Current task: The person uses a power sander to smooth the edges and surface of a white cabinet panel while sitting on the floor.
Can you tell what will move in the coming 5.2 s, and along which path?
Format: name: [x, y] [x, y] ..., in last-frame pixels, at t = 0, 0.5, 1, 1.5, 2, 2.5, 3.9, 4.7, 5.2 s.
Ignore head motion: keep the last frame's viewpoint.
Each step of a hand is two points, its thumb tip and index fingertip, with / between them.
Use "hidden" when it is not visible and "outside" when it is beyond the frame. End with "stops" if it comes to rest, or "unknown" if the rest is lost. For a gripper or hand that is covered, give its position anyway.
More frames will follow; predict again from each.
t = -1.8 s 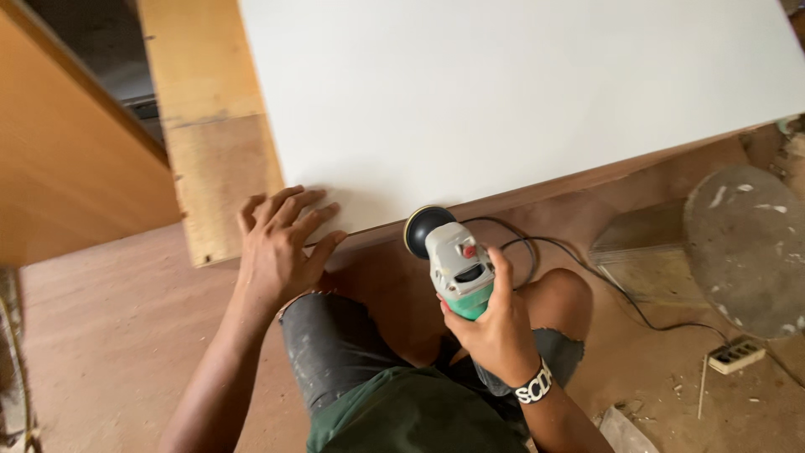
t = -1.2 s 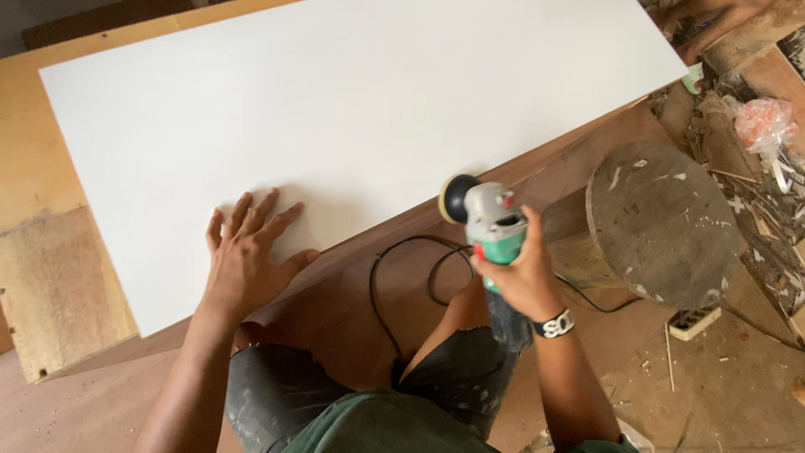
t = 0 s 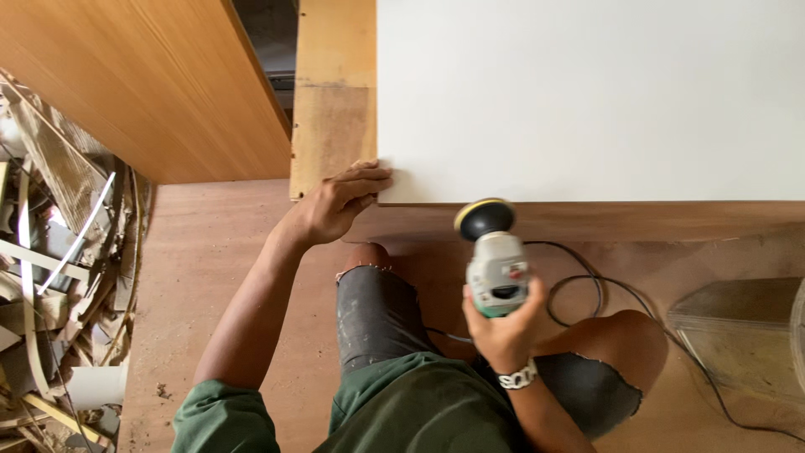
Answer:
green and grey corded power sander: [497, 274] [404, 267] [414, 266] [518, 265] [666, 268] outside outside [749, 300] [732, 325]
white cabinet panel: [597, 98] [597, 98] [597, 98] [597, 98] [597, 98] [597, 98] [597, 98] [618, 83] [607, 104]
left hand: [373, 198]/[392, 180] [358, 176]/[378, 151] [371, 179]/[385, 151] [451, 203]/[450, 176] [588, 205]/[597, 159] [708, 200]/[705, 154] [436, 193]/[449, 203] [448, 186]/[439, 212] [361, 203]/[365, 210]
right hand: [467, 293]/[527, 270] [392, 282]/[429, 256] [400, 281]/[439, 254] [494, 279]/[553, 254] [625, 281]/[704, 263] [770, 265]/outside [769, 289]/outside [706, 294]/outside [689, 319]/outside

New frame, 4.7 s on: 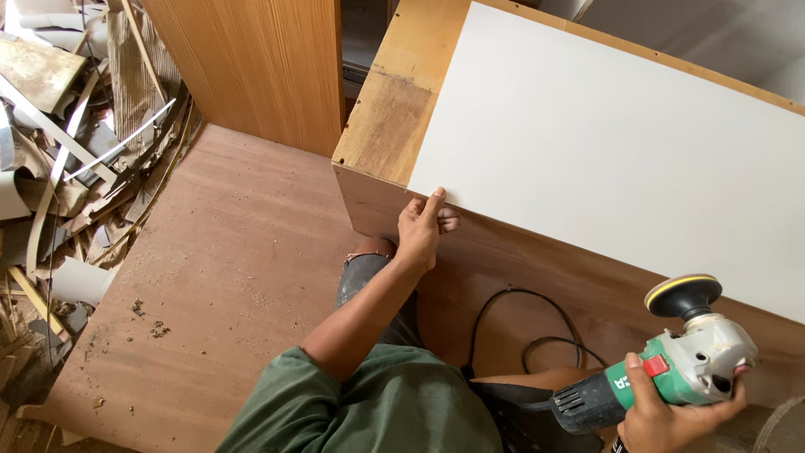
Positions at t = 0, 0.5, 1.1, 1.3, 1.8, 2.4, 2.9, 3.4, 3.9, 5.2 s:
green and grey corded power sander: [673, 369] [650, 385] [673, 412] [706, 439] outside [784, 408] [703, 417] [642, 371] [607, 336] [776, 417]
white cabinet panel: [623, 154] [604, 165] [500, 158] [503, 168] [564, 161] [581, 138] [498, 155] stops
left hand: [441, 188]/[426, 210] [360, 177]/[362, 186] [378, 226]/[383, 233] [498, 265]/[503, 277] [567, 250]/[557, 273] [583, 281]/[546, 299] [616, 225]/[602, 186] [595, 224]/[587, 186] [600, 217]/[589, 176] [610, 229]/[603, 174]
right hand: [638, 354]/[734, 367] [615, 371]/[715, 393] [612, 384]/[732, 422] [650, 406]/outside [729, 440]/outside [712, 391]/outside [642, 404]/[752, 427] [596, 372]/[688, 374] [570, 347]/[648, 333] [723, 414]/outside

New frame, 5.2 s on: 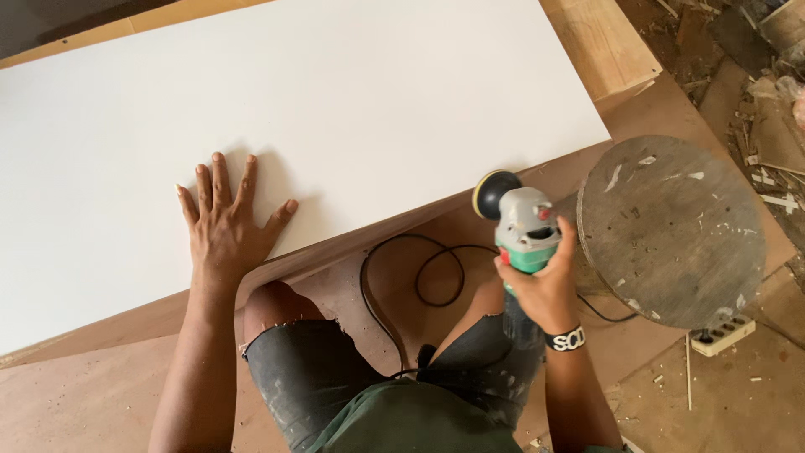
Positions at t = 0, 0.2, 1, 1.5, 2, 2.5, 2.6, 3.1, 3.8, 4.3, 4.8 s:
green and grey corded power sander: [526, 239] [549, 233] [372, 286] [408, 269] [485, 242] [570, 217] [580, 214] [637, 196] [511, 256] [388, 283] [427, 264]
left hand: [295, 203]/[252, 156] [297, 202]/[252, 157] [304, 183]/[260, 145] [300, 183]/[258, 144] [304, 182]/[258, 136] [308, 182]/[263, 140] [309, 179]/[261, 139] [308, 179]/[261, 139] [302, 182]/[252, 140] stops
right hand: [497, 267]/[551, 216] [515, 250]/[583, 209] [365, 323]/[390, 252] [396, 306]/[431, 241] [468, 273]/[511, 221] [542, 236]/[596, 192] [553, 231]/[608, 186] [606, 211]/[672, 167] [487, 287]/[540, 228] [379, 320]/[408, 255] [414, 298]/[447, 242]

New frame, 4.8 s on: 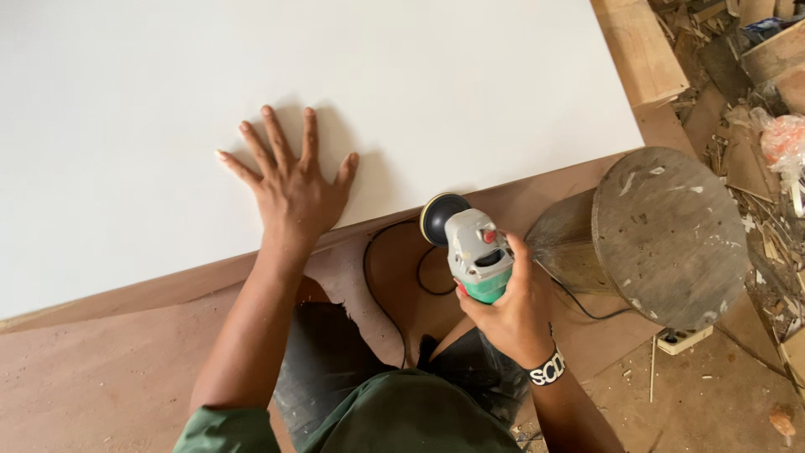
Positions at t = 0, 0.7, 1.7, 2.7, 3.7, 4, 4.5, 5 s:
green and grey corded power sander: [477, 255] [600, 221] [661, 228] [459, 256] [666, 197] [696, 207] [497, 265] [398, 284]
right hand: [460, 289]/[501, 236] [576, 242]/[626, 200] [628, 240]/[704, 199] [444, 288]/[482, 227] [635, 214]/[692, 170] [662, 216]/[731, 186] [465, 291]/[528, 256] [383, 305]/[425, 268]

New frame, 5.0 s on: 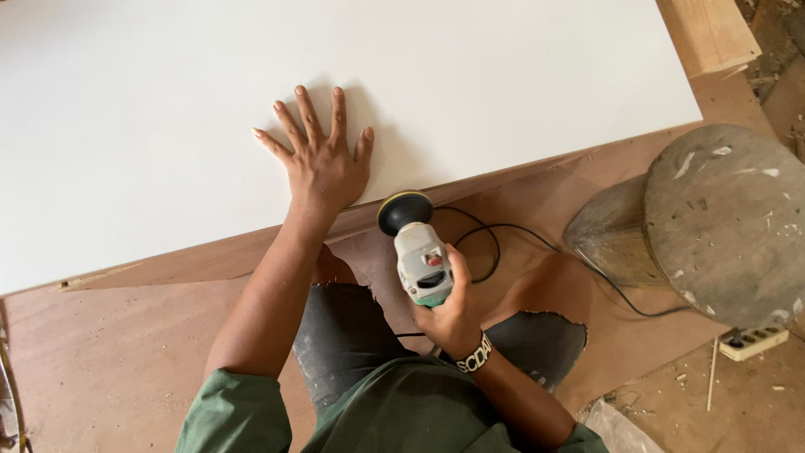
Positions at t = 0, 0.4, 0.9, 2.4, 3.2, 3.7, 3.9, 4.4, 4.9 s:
green and grey corded power sander: [421, 260] [427, 257] [524, 230] outside [677, 211] [528, 221] [502, 226] [556, 205] [644, 186]
left hand: [370, 130]/[339, 92] [370, 134]/[338, 90] [384, 133]/[348, 84] [682, 129]/[697, 98] [469, 177]/[471, 138] [334, 204]/[339, 176] [299, 215]/[313, 193] [440, 188]/[439, 151] [516, 151]/[542, 113]
right hand: [407, 281]/[449, 245] [412, 278]/[452, 241] [501, 254]/[556, 215] [759, 203]/outside [626, 232]/[714, 195] [519, 258]/[555, 196] [506, 260]/[529, 194] [544, 241]/[585, 176] [620, 214]/[677, 159]

